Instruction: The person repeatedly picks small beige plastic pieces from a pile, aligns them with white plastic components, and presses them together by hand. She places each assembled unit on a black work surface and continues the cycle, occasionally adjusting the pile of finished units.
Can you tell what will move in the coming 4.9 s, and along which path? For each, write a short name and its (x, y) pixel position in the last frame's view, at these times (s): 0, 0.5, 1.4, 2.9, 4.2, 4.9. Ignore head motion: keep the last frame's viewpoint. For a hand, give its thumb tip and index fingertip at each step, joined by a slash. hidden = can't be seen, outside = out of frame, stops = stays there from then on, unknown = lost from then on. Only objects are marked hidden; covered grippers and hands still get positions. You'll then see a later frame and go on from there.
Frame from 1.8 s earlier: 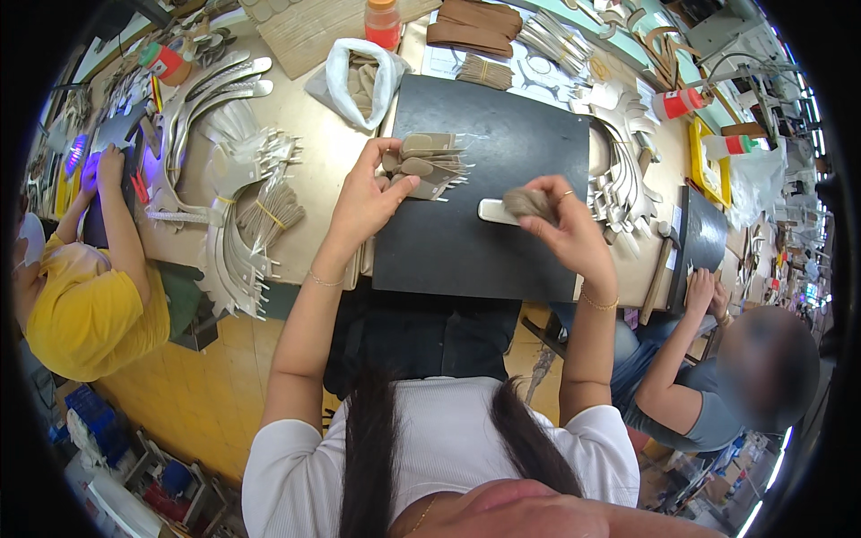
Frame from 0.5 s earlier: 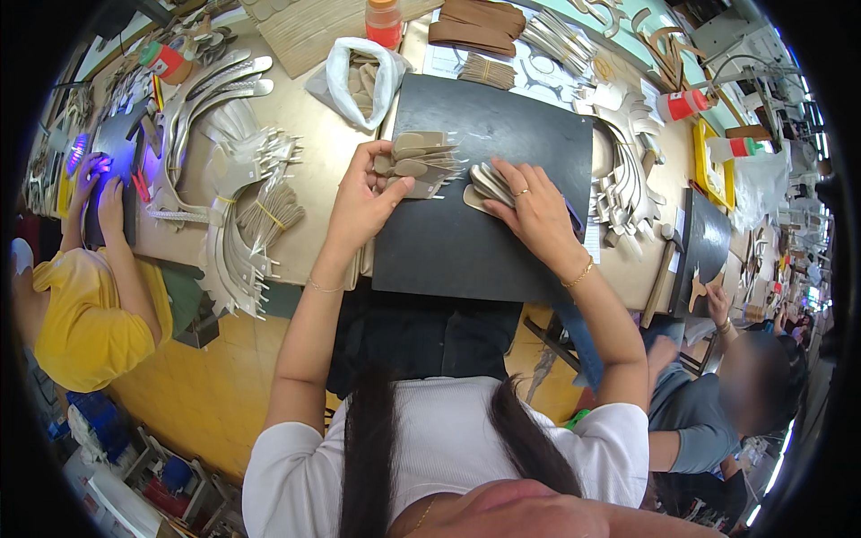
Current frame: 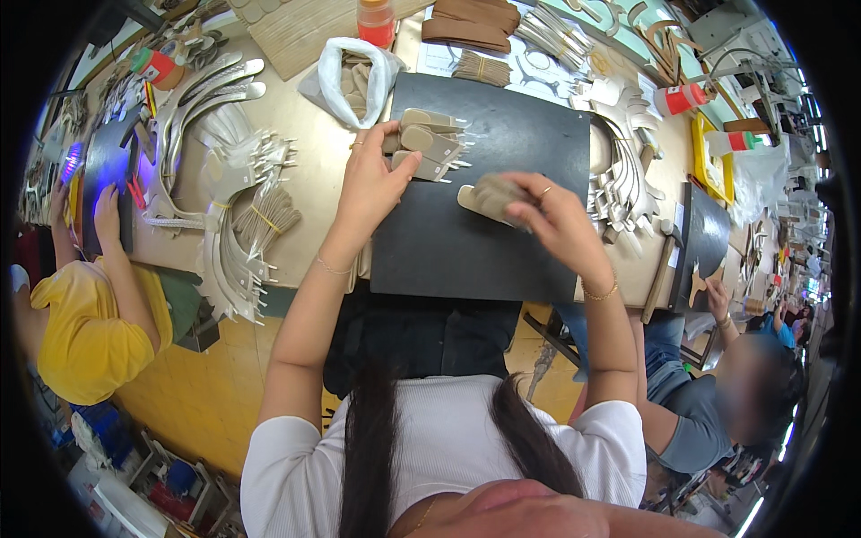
stack of beige oval pieces: (499, 200) (474, 211) (472, 234) (447, 231) (442, 236) (438, 239)
stack of beige oval pieces with white tips: (428, 144) (424, 146) (424, 146) (424, 146) (424, 146) (420, 160)
left hand: (418, 157)/(397, 133) (450, 243)/(433, 167) (462, 255)/(469, 209) (445, 245)/(433, 220) (447, 258)/(438, 192) (445, 261)/(438, 220)
right hand: (511, 205)/(503, 176) (485, 221)/(480, 184) (459, 280)/(468, 224) (493, 181)/(494, 153) (452, 175)/(461, 119) (426, 187)/(426, 146)

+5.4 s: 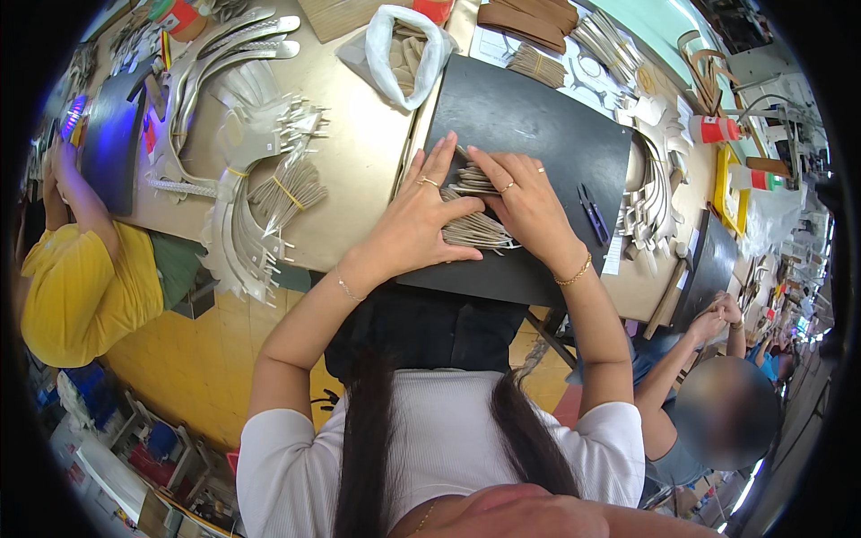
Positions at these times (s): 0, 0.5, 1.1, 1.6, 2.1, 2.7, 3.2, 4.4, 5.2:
stack of beige oval pieces: (475, 231) (477, 237) (473, 251) (477, 250) (483, 248) (479, 251) (467, 193) (464, 212) (469, 211)
stack of beige oval pieces with white tips: (475, 179) (481, 180) (482, 199) (480, 200) (489, 201) (479, 200) (502, 235) hidden hidden
left hand: (475, 252)/(476, 210) (477, 260)/(479, 218) (468, 269)/(472, 234) (472, 269)/(472, 236) (482, 267)/(485, 230) (476, 267)/(479, 232) (486, 219)/(467, 172) (465, 244)/(457, 169) (454, 242)/(460, 178)
right hand: (484, 205)/(473, 148) (486, 205)/(492, 136) (497, 221)/(498, 169) (497, 222)/(496, 168) (494, 214)/(497, 159) (496, 217)/(486, 174) (517, 257)/(516, 210) (543, 242)/(542, 169) (580, 72)/(587, 63)

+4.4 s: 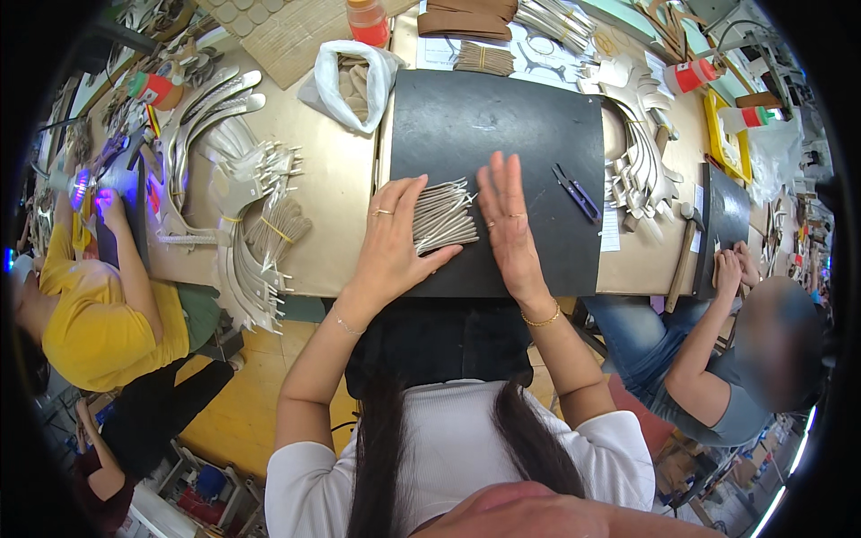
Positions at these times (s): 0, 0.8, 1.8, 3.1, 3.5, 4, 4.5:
stack of beige oval pieces: (441, 218) (447, 216) (458, 185) (460, 235) (471, 218) (384, 155) (380, 153)
yellow rubber band: hidden hidden (557, 128) (472, 217) (465, 219) (450, 187) (445, 206)
left hand: (451, 248)/(424, 177) (440, 248)/(431, 186) (464, 223)/(450, 159) (460, 284)/(428, 144) (432, 290)/(445, 136) (343, 160)/(403, 145) (347, 156)/(388, 142)
right hand: (511, 229)/(505, 158) (538, 55)/(543, 44) (547, 122)/(553, 118) (476, 268)/(450, 206) (457, 239)/(472, 181) (485, 255)/(492, 232) (539, 282)/(532, 273)

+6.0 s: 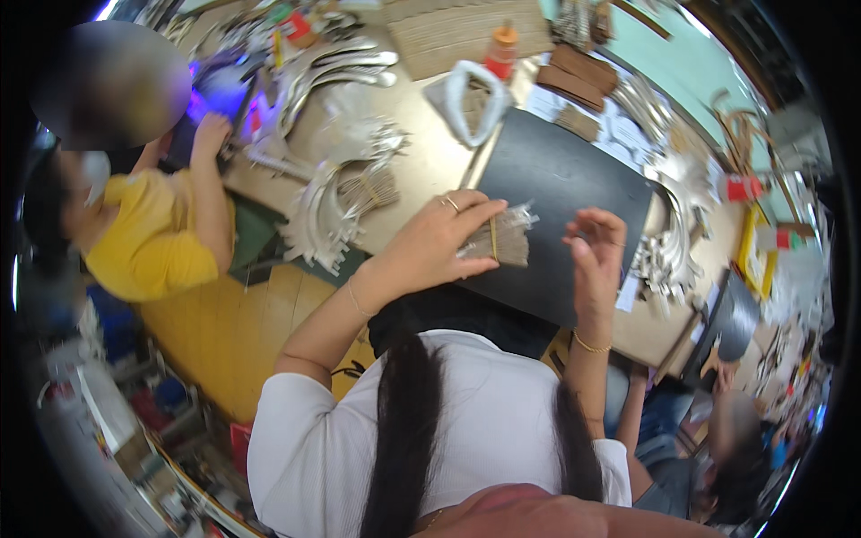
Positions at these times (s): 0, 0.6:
stack of beige oval pieces: (496, 237) (351, 193)
yellow rubber band: (494, 238) (354, 189)
left hand: (488, 264)/(502, 204) (365, 207)/(343, 175)
right hand: (572, 243)/(590, 213) (635, 324)/(657, 301)

